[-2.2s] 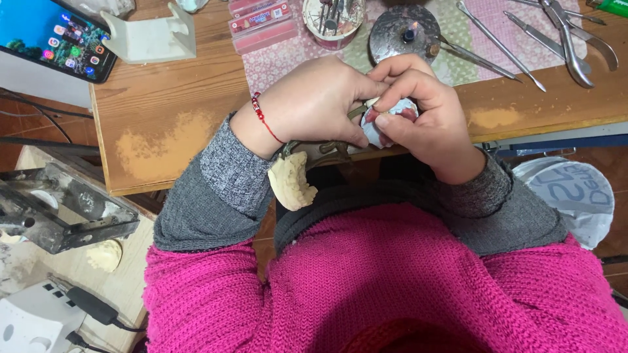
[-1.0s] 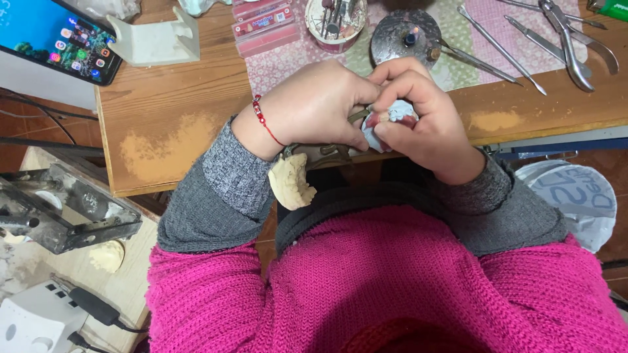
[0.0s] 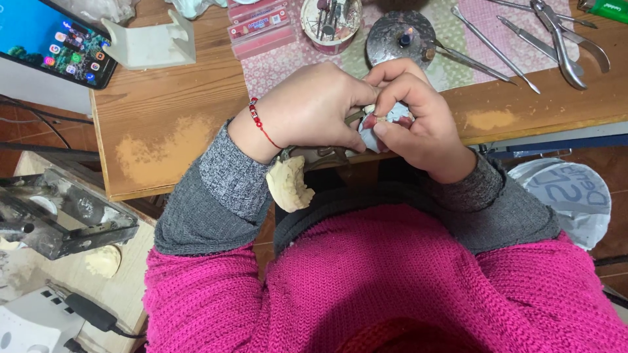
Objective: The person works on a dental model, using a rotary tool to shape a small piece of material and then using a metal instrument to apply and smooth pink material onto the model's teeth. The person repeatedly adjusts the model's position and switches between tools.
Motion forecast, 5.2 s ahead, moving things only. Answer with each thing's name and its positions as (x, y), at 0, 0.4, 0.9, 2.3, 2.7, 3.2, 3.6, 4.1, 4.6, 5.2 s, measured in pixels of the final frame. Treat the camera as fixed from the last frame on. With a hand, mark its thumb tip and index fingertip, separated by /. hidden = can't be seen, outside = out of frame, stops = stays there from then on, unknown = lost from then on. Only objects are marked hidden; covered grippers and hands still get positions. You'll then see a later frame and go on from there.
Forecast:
dental articulator with blue and cream casts: (337, 150) (342, 130) (348, 111) (368, 140) (367, 141) (369, 140) (365, 139) (354, 134) (350, 137) (362, 138)
left hand: (358, 148)/(378, 111) (355, 124)/(374, 58) (342, 89)/(313, 23) (344, 147)/(353, 103) (341, 147)/(350, 107) (342, 145)/(354, 106) (333, 139)/(352, 104) (327, 136)/(337, 102) (328, 132)/(333, 102) (343, 137)/(355, 109)
right hand: (376, 126)/(383, 114) (396, 149)/(437, 57) (331, 174)/(419, 71) (361, 193)/(365, 93) (358, 191)/(365, 94) (357, 188)/(367, 93) (353, 188)/(362, 92) (351, 182)/(355, 84) (379, 181)/(367, 74) (371, 126)/(373, 89)

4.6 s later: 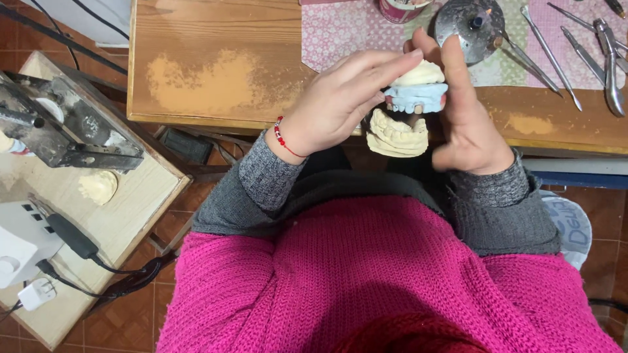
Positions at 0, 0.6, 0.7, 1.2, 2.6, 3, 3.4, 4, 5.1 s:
dental articulator with blue and cream casts: (408, 106) (419, 110) (420, 110) (427, 107) (426, 110) (422, 111) (420, 111) (420, 112) (410, 102)
left hand: (384, 96)/(409, 60) (401, 104)/(432, 72) (404, 105)/(431, 72) (400, 119)/(393, 106) (407, 114)/(406, 110) (403, 115)/(404, 108) (404, 116)/(402, 110) (401, 118)/(401, 110) (401, 138)/(418, 47)
right hand: (416, 161)/(454, 39) (423, 104)/(445, 61) (423, 104)/(445, 59) (426, 101)/(452, 61) (429, 105)/(446, 65) (427, 105)/(443, 65) (427, 105)/(442, 65) (427, 106)/(441, 66) (423, 109)/(430, 49)

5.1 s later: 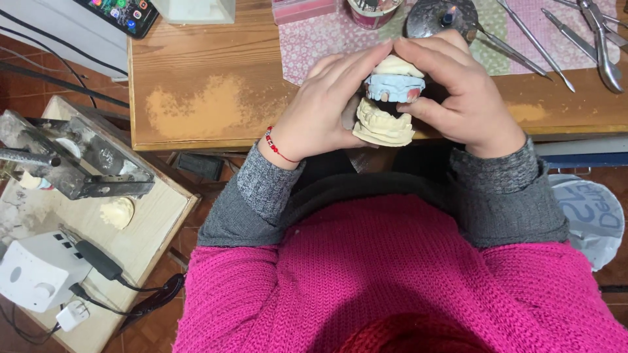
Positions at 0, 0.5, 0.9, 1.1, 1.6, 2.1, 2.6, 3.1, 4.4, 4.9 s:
dental articulator with blue and cream casts: (390, 100) (397, 102) (403, 108) (408, 111) (413, 117) (418, 110) (411, 115) stops
left hand: (387, 136)/(386, 46) (387, 133)/(395, 51) (395, 138)/(410, 58) (395, 139)/(413, 63) (403, 128)/(420, 60) (398, 172)/(413, 62) (379, 109)/(403, 76) (378, 109)/(401, 75) (368, 105)/(403, 75) (389, 158)/(411, 73)
right hand: (406, 104)/(402, 45) (426, 118)/(410, 50) (400, 142)/(416, 66) (398, 145)/(417, 67) (390, 148)/(426, 58) (392, 147)/(430, 65) (391, 146)/(419, 74) (390, 144)/(415, 72) (389, 144)/(418, 74) (392, 148)/(421, 74)

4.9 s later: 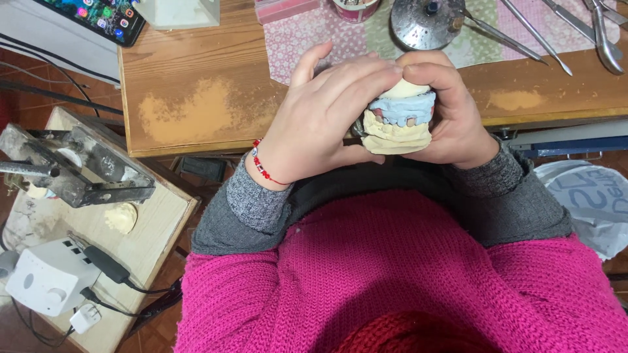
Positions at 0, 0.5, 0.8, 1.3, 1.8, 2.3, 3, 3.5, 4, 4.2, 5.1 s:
dental articulator with blue and cream casts: (400, 115) (400, 118) (398, 119) (399, 119) (400, 111) (342, 74) (279, 56) (281, 60) (274, 90) (278, 93) (349, 142)
left hand: (381, 159)/(396, 74) (382, 142)/(391, 82) (379, 141)/(393, 84) (380, 142)/(394, 89) (379, 142)/(390, 74) (312, 112)/(312, 16) (292, 65)/(258, 11) (302, 71)/(269, 12) (290, 66)/(257, 12) (288, 65)/(259, 14) (375, 126)/(374, 92)
right hand: (386, 148)/(409, 74) (383, 151)/(408, 79) (379, 146)/(403, 80) (376, 139)/(406, 82) (383, 143)/(410, 72) (350, 100)/(324, 30) (279, 66)/outside (274, 77)/outside (303, 136)/(267, 77) (317, 144)/(287, 109) (371, 90)/(353, 78)

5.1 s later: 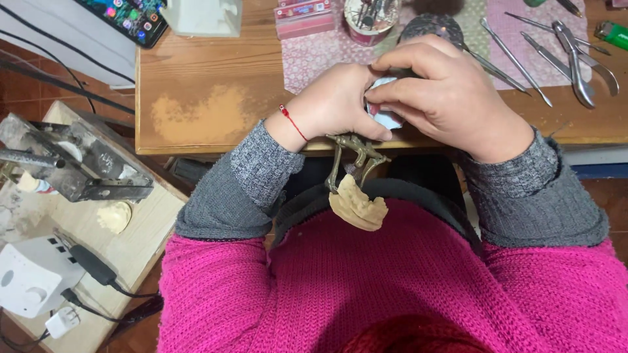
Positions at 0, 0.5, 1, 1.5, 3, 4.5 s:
dental articulator with blue and cream casts: (361, 152) (361, 132) (365, 131) (363, 138) stops
metal wax spatula: (496, 72) (496, 72) (507, 65) (537, 26) (506, 40) (495, 47)
left hand: (384, 138)/(384, 107) (384, 119)/(388, 75) (386, 117)/(386, 76) (384, 121)/(385, 76) (384, 123)/(384, 78) (383, 126)/(389, 77)
right hand: (387, 105)/(373, 92) (449, 92)/(454, 82) (517, 76)/(522, 78) (530, 33)/(540, 17) (550, 27)/(515, 36) (534, 45)/(507, 44)

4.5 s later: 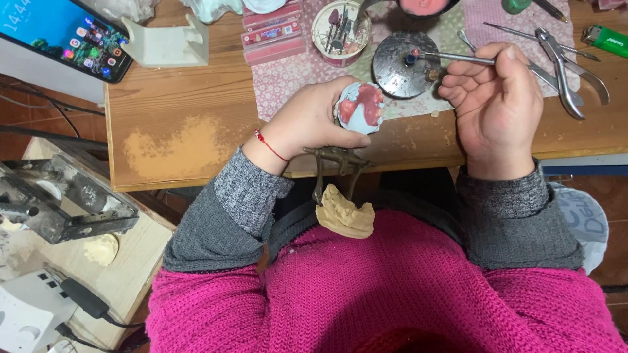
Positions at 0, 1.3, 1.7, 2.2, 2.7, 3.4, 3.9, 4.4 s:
dental articulator with blue and cream casts: (345, 159) (340, 161) (341, 161) (339, 160) (342, 159) (334, 153) (320, 152) (317, 157)
metal wax spatula: (473, 60) (392, 134) (395, 142) (402, 138) (509, 58) (476, 79) (475, 86) (475, 86)
left hand: (366, 145)/(370, 96) (361, 149)/(371, 103) (361, 150)/(370, 103) (362, 150)/(369, 105) (363, 148)/(371, 103) (355, 144)/(370, 101) (346, 154)/(369, 122) (345, 157)/(368, 126)
right hand: (512, 57)/(485, 56) (405, 143)/(393, 133) (402, 150)/(392, 141) (409, 143)/(400, 137) (514, 60)/(498, 51) (488, 86)/(486, 79) (438, 115)/(440, 105) (429, 112)/(434, 102)

